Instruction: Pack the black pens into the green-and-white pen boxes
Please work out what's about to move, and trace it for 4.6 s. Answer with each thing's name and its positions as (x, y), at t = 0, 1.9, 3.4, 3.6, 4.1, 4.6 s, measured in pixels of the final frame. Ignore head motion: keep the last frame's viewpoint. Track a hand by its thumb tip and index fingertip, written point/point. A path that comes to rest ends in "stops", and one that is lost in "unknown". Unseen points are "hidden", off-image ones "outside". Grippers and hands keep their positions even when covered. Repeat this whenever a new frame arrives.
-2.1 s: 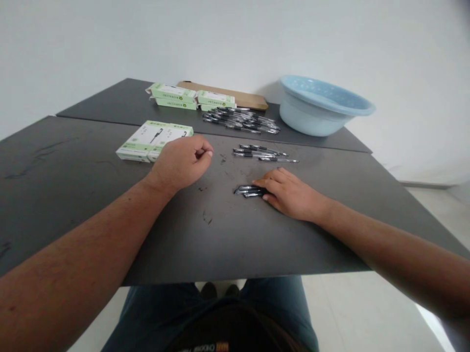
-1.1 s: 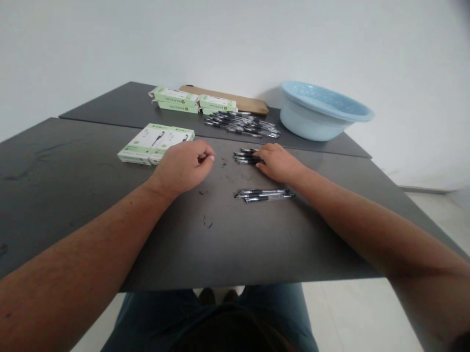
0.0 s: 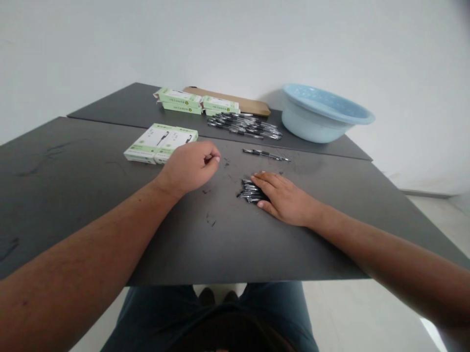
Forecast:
green-and-white pen box: (221, 104) (240, 77) (215, 140) (216, 140) (227, 152) (234, 162)
bunch of black pens: (257, 198) (267, 201) (261, 201) (261, 203) (262, 198) (309, 43)
left hand: (215, 160)/(216, 161) (212, 156)/(217, 154) (219, 144)/(216, 128) (220, 146)/(217, 128) (228, 159)/(227, 138) (231, 170)/(231, 149)
right hand: (257, 205)/(251, 180) (235, 87)/(234, 82) (267, 204)/(262, 199) (267, 206)/(263, 201) (267, 201)/(263, 201) (270, 89)/(261, 82)

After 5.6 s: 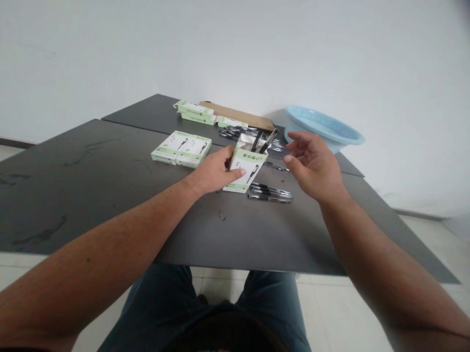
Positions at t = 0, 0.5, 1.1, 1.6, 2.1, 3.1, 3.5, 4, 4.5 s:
bunch of black pens: (262, 145) (259, 145) (248, 147) (246, 151) hidden hidden hidden hidden hidden
bunch of black pens: (270, 198) (270, 198) (270, 198) (270, 198) (270, 198) (265, 201) (339, 117) (254, 135) hidden
left hand: (243, 174)/(241, 159) (236, 157)/(233, 142) (234, 159)/(242, 152) (237, 163)/(244, 156) (236, 162)/(238, 148) stops
right hand: (281, 157)/(287, 133) (259, 155)/(258, 151) (268, 146)/(269, 144) (252, 140)/(254, 147) (273, 160)/(271, 159) (264, 205)/(261, 204) (323, 121)/(321, 116) (251, 141)/(250, 134) (278, 155)/(274, 150)

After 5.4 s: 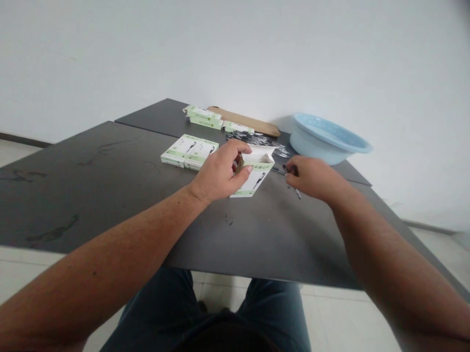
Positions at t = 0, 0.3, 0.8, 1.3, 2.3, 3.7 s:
bunch of black pens: (293, 182) (344, 127) (313, 128) (299, 138) hidden hidden
right hand: (288, 176)/(287, 175) (339, 127)/(335, 124) (316, 129)/(318, 124) (307, 130)/(311, 126) (283, 152)/(279, 133) (265, 153)/(266, 149)

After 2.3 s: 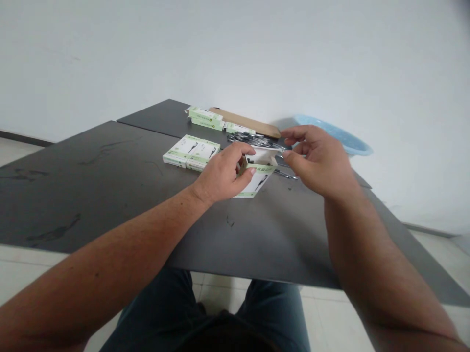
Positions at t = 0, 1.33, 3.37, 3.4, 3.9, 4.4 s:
green-and-white pen box: (256, 177) (254, 172) (252, 171) stops
bunch of black pens: hidden hidden (272, 166) (272, 167) (280, 193) (287, 192)
left hand: (249, 170)/(253, 155) (242, 165)/(245, 150) (242, 164)/(244, 149) (242, 164)/(245, 150) (239, 162)/(242, 144) (238, 161)/(241, 143)
right hand: (286, 154)/(282, 135) (267, 154)/(267, 150) (267, 172)/(268, 166) (268, 173)/(268, 168) (278, 198)/(273, 186) (291, 200)/(285, 198)

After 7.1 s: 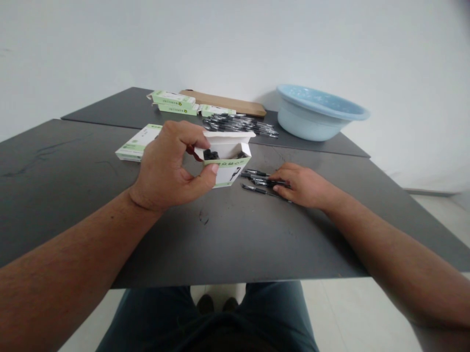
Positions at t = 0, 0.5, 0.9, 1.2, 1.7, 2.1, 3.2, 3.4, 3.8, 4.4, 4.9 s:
green-and-white pen box: (227, 162) (225, 162) (222, 159) (221, 159) (221, 161) (222, 163) (221, 160) (220, 161) (218, 163) stops
bunch of black pens: (266, 176) (269, 175) (269, 175) (269, 175) (269, 175) (274, 177) hidden hidden hidden (219, 103) hidden
left hand: (210, 167)/(208, 146) (208, 164)/(205, 145) (205, 162)/(203, 143) (205, 163)/(202, 141) (206, 159)/(201, 141) (207, 159)/(202, 140) (210, 157)/(209, 134) stops
right hand: (275, 187)/(268, 180) (278, 148)/(273, 143) (264, 140)/(266, 134) (262, 141)/(265, 134) (275, 165)/(274, 165) (275, 172)/(272, 168) (343, 5)/(309, 27) unknown

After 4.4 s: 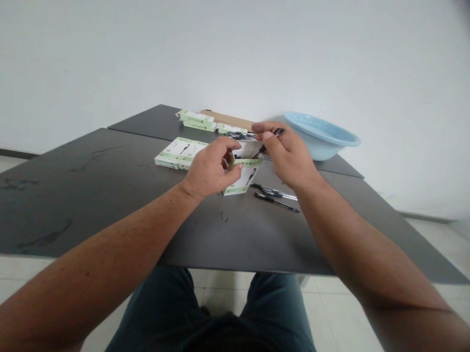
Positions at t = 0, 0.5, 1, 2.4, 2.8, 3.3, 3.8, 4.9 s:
bunch of black pens: (276, 201) (276, 201) (276, 200) (329, 129) (275, 135) (255, 147) hidden hidden
bunch of black pens: (276, 193) (276, 193) (276, 193) (276, 193) (276, 193) (276, 193) (276, 193) (256, 187)
right hand: (257, 133)/(248, 131) (261, 154)/(254, 137) (278, 194)/(274, 191) (335, 122)/(328, 108) (274, 134)/(267, 125) (257, 132)/(248, 133) (252, 150)/(249, 152) (264, 192)/(262, 190)

